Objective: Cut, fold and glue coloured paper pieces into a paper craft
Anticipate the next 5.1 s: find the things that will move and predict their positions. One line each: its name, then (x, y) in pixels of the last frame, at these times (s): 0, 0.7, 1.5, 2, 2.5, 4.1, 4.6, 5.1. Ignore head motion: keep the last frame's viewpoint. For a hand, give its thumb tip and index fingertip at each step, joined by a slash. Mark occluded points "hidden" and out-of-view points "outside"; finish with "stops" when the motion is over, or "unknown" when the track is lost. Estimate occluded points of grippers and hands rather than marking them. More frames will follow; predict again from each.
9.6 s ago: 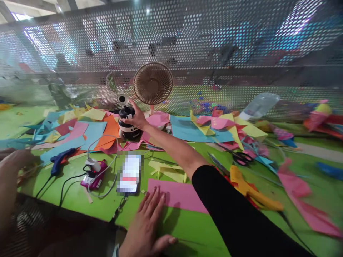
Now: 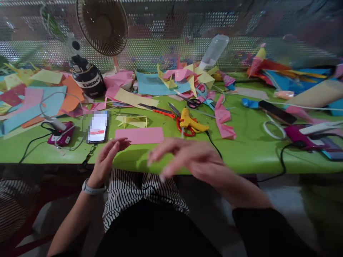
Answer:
black and white water bottle: (89, 79) (89, 79) (89, 79) (89, 79) (84, 76) (237, 65) (213, 64) (204, 63)
left hand: (118, 144)/(126, 139) (139, 155)/(138, 138) (137, 148)/(137, 138) (139, 147)/(137, 136) (136, 149)/(135, 136) (133, 147)/(134, 130) stops
right hand: (162, 168)/(151, 167) (157, 141)/(153, 135) (155, 141)/(152, 135) (152, 136)/(149, 127) (84, 79)/(97, 53) (239, 55)/(289, 24) (207, 58)/(238, 31) (199, 56)/(225, 31)

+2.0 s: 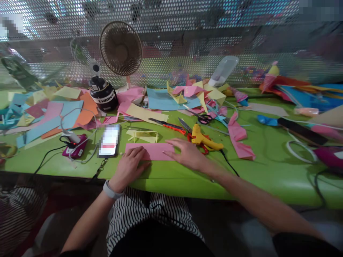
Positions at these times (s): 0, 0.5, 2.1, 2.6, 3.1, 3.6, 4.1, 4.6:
black and white water bottle: (103, 95) (102, 93) (254, 82) (227, 80) (217, 79) (214, 78) (217, 81) (217, 81)
left hand: (150, 162)/(148, 150) (147, 164)/(146, 150) (144, 161)/(145, 144) (142, 162)/(145, 145) (142, 162)/(145, 145) (143, 161)/(145, 144) (146, 159)/(147, 145) (154, 167)/(153, 150)
right hand: (164, 151)/(161, 142) (101, 95)/(114, 72) (254, 72)/(308, 44) (220, 74)/(251, 51) (211, 73)/(237, 50) (207, 74)/(228, 56) (215, 101)/(228, 88) (175, 154)/(169, 143)

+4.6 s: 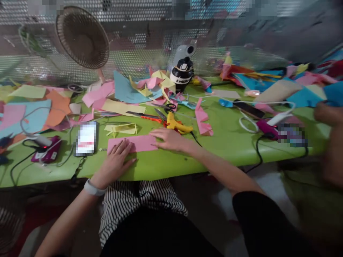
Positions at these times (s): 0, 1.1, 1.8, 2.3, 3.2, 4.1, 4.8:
yellow hot glue gun: (176, 124) (176, 124) (174, 124) (174, 123) (174, 124) (189, 122) (188, 128)
left hand: (134, 160)/(132, 144) (124, 151)/(125, 151) (123, 156)/(124, 149) (118, 154)/(119, 154) (118, 153)/(119, 152) (118, 153)/(119, 152) (112, 156)/(115, 154)
right hand: (152, 144)/(147, 135) (155, 147)/(154, 145) (169, 130)/(167, 127) (166, 136)/(169, 126) (183, 132)/(176, 119) (199, 126)/(191, 116) (159, 118)/(156, 114)

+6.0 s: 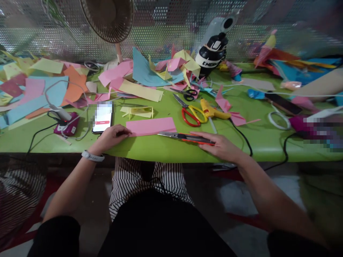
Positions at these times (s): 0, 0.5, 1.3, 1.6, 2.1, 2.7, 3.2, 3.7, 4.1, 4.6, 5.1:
orange utility knife: (188, 138) (182, 136) (180, 135) (169, 136) (161, 140) (160, 142) (159, 141) (159, 141) (159, 141) (160, 141) (157, 142)
right hand: (199, 145)/(188, 135) (194, 142)/(184, 132) (191, 140)/(179, 132) (176, 141)/(168, 133) (169, 145)/(163, 136) (170, 146)/(163, 137) (168, 146)/(162, 137) (167, 146)/(161, 138) (168, 146)/(162, 138) (168, 145)/(161, 136) (164, 147)/(158, 138)

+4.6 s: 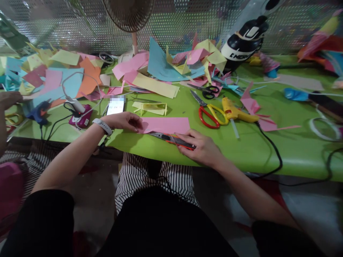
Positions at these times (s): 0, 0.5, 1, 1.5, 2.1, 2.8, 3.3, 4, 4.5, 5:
pink paper rectangle: (165, 125) (165, 125) (165, 124) (165, 124) (166, 124) (171, 125) (183, 109) stops
orange utility knife: (172, 140) (168, 140) (168, 140) (166, 139) (166, 140) (185, 137) (163, 112) (163, 92) (175, 92) (175, 92)
thin pink paper strip: hidden hidden hidden hidden hidden (167, 134) (161, 145) (138, 150) (165, 117) (175, 115)
left hand: (139, 133)/(143, 130) (138, 133)/(143, 130) (139, 133)/(143, 131) (139, 132)/(142, 131) (138, 132)/(143, 131) (144, 134)/(142, 134) (138, 136)/(139, 136) (132, 136)/(131, 136) (161, 118)/(159, 119) (177, 110)/(174, 116)
right hand: (180, 145)/(173, 134) (175, 146)/(169, 136) (177, 146)/(169, 137) (175, 145)/(169, 136) (174, 146)/(167, 138) (190, 141)/(180, 131) (169, 122)/(167, 119) (169, 101)/(168, 98) (169, 117)/(163, 117) (170, 117)/(175, 114)

